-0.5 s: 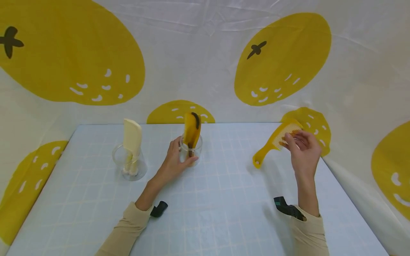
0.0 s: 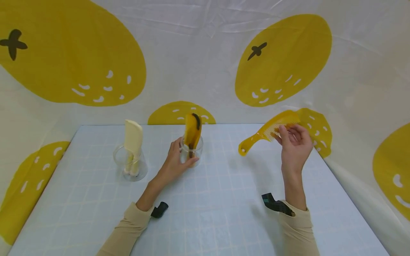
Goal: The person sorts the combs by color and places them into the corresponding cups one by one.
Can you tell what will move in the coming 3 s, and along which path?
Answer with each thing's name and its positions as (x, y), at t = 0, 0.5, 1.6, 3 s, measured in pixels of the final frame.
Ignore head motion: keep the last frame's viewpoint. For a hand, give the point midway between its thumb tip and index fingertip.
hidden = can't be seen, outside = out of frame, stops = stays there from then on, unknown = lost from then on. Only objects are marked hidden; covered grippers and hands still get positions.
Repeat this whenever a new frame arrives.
amber yellow comb: (266, 131) (249, 123) (210, 124) (193, 136)
right hand: (286, 124) (268, 118) (224, 119) (200, 134)

